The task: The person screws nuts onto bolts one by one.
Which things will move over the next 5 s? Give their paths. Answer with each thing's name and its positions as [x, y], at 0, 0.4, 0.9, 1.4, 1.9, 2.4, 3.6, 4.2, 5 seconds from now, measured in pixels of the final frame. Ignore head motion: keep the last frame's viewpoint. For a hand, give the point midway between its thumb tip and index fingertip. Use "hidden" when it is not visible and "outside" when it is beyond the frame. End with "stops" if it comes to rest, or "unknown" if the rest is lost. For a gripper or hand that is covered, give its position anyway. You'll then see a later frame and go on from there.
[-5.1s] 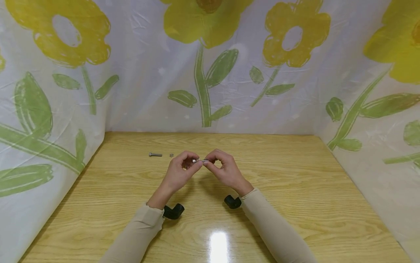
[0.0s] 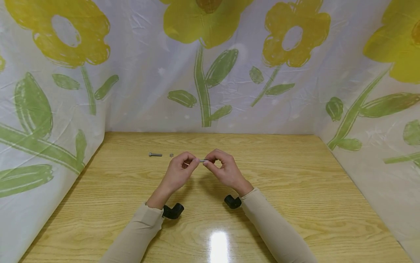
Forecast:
silver bolt with nut on it: [202, 161] [201, 160] [202, 160] [201, 160] [202, 160] [201, 160] [202, 163] [202, 162] [202, 152]
left hand: [195, 162] [195, 160] [195, 162] [197, 161] [196, 162] [196, 161] [196, 164] [197, 163] [196, 153]
right hand: [200, 163] [201, 162] [200, 163] [201, 162] [201, 162] [201, 162] [202, 163] [203, 163] [202, 153]

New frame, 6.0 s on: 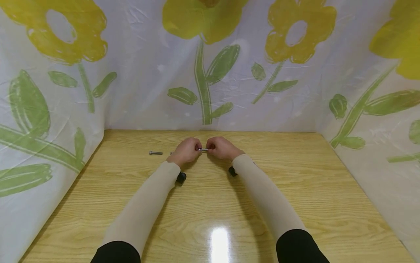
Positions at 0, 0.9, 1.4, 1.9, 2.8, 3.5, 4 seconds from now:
left hand: [197, 151] [198, 151] [198, 152] [199, 149] [189, 155] [177, 158] [169, 159]
right hand: [204, 151] [205, 151] [205, 151] [203, 148] [202, 150] [194, 152] [187, 154]

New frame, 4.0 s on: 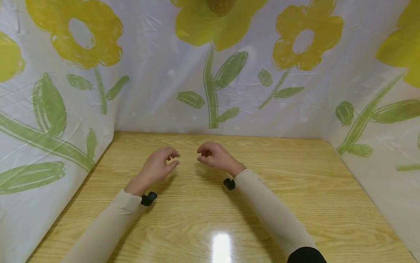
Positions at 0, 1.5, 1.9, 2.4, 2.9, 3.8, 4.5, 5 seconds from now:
left hand: [176, 160] [160, 159] [156, 158] [156, 156] [156, 154] [156, 156] stops
right hand: [194, 156] [180, 157] [179, 157] [178, 157] [177, 157] stops

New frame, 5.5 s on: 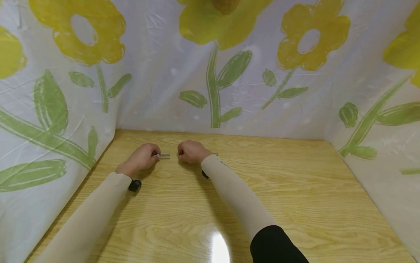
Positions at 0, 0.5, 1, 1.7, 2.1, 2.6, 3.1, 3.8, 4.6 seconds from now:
silver bolt: [163, 155] [165, 154] [168, 154] [178, 157] [185, 158] [195, 160] [203, 159] [210, 160] [212, 158]
small silver nut: [178, 155] [181, 153] [186, 153] [200, 152] [207, 154] [215, 156] [220, 157] stops
left hand: [156, 156] [158, 155] [161, 155] [172, 159] [179, 160] [187, 161] [196, 160] [203, 161] [206, 159]
right hand: [177, 157] [177, 153] [183, 155] [196, 154] [204, 155] [211, 156] [215, 157] stops

